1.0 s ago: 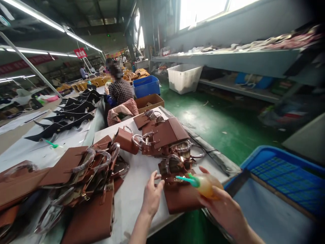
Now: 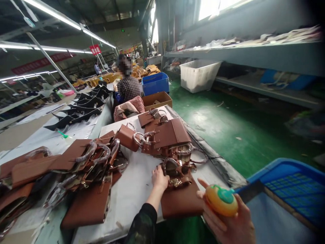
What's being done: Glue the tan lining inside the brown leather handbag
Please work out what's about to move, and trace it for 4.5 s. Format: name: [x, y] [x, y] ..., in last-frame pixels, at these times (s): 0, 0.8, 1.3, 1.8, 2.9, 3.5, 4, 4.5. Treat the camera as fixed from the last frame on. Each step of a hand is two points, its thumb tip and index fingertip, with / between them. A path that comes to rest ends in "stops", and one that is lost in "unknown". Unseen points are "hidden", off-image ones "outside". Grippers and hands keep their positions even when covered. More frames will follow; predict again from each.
amber glue bottle with green nozzle: [221, 201] outside hidden hidden hidden outside outside outside
brown leather handbag with tan lining: [180, 191] outside hidden outside hidden hidden outside outside
right hand: [228, 194]/[205, 183] outside unknown

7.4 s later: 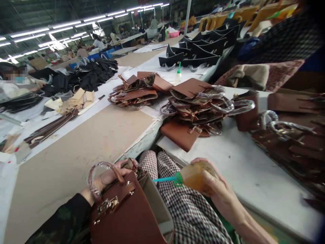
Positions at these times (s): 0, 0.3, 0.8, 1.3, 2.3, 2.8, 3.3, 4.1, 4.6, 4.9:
amber glue bottle with green nozzle: [196, 176] [190, 175] [193, 176] [184, 184] [190, 185] [184, 191] [185, 190] [198, 183] [188, 177] [189, 182]
brown leather handbag with tan lining: [129, 213] [132, 212] hidden hidden [134, 214] [134, 216] [134, 217] [136, 207] stops
right hand: [201, 170]/[194, 163] [197, 164]/[188, 161] [195, 174]/[191, 162] [189, 173]/[181, 167] [191, 196]/[190, 171] [181, 204]/[187, 178] [182, 200]/[189, 176] [194, 190]/[195, 168] [185, 185]/[187, 164] [186, 189]/[186, 169]

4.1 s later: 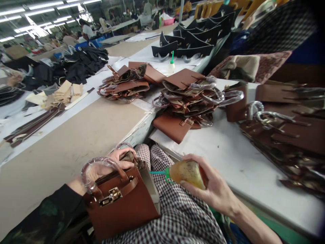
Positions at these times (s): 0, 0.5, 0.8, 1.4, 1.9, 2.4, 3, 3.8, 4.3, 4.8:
amber glue bottle with green nozzle: [186, 174] [177, 168] [177, 173] [180, 181] [181, 184] [193, 169] [171, 163] [174, 167] [176, 172] [179, 174]
brown leather handbag with tan lining: [123, 200] [122, 199] [122, 200] [124, 201] [124, 202] [127, 183] [130, 188] [130, 191] [128, 194] [131, 193]
left hand: [134, 165]/[135, 157] [135, 165]/[136, 158] [135, 165]/[136, 159] [135, 166]/[137, 157] [136, 165]/[139, 158] [132, 175]/[135, 167] [128, 197]/[134, 188] [127, 207]/[135, 198] [124, 215]/[134, 206] [129, 211]/[135, 202]
right hand: [182, 180]/[183, 159] [173, 175]/[175, 156] [174, 179]/[174, 160] [176, 190]/[174, 169] [177, 192]/[174, 174] [190, 171]/[191, 158] [168, 168]/[170, 155] [170, 172]/[172, 159] [172, 174]/[173, 162] [175, 173]/[175, 167]

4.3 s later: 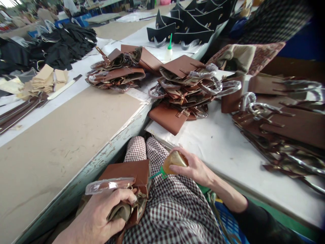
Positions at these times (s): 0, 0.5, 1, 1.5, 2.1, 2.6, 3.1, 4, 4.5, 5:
amber glue bottle with green nozzle: [174, 163] [178, 166] [179, 174] [180, 174] [177, 168] [179, 168] [197, 159] [217, 188] [206, 180] [197, 181]
brown leather handbag with tan lining: [126, 190] [128, 188] [131, 189] [131, 190] [132, 188] [134, 186] [118, 187] [139, 164] stops
left hand: [122, 211]/[133, 201] [127, 206]/[134, 198] [132, 204]/[138, 195] [132, 204]/[140, 196] [132, 202]/[140, 193] [136, 198]/[142, 190] [117, 167]/[115, 154] [126, 132]/[127, 132] stops
right hand: [171, 166]/[171, 154] [174, 165]/[173, 159] [177, 173]/[173, 167] [178, 173]/[173, 167] [174, 168]/[174, 161] [175, 172]/[175, 159] [200, 153]/[192, 157] [217, 188]/[218, 169] [202, 181]/[214, 165] [193, 183]/[203, 166]

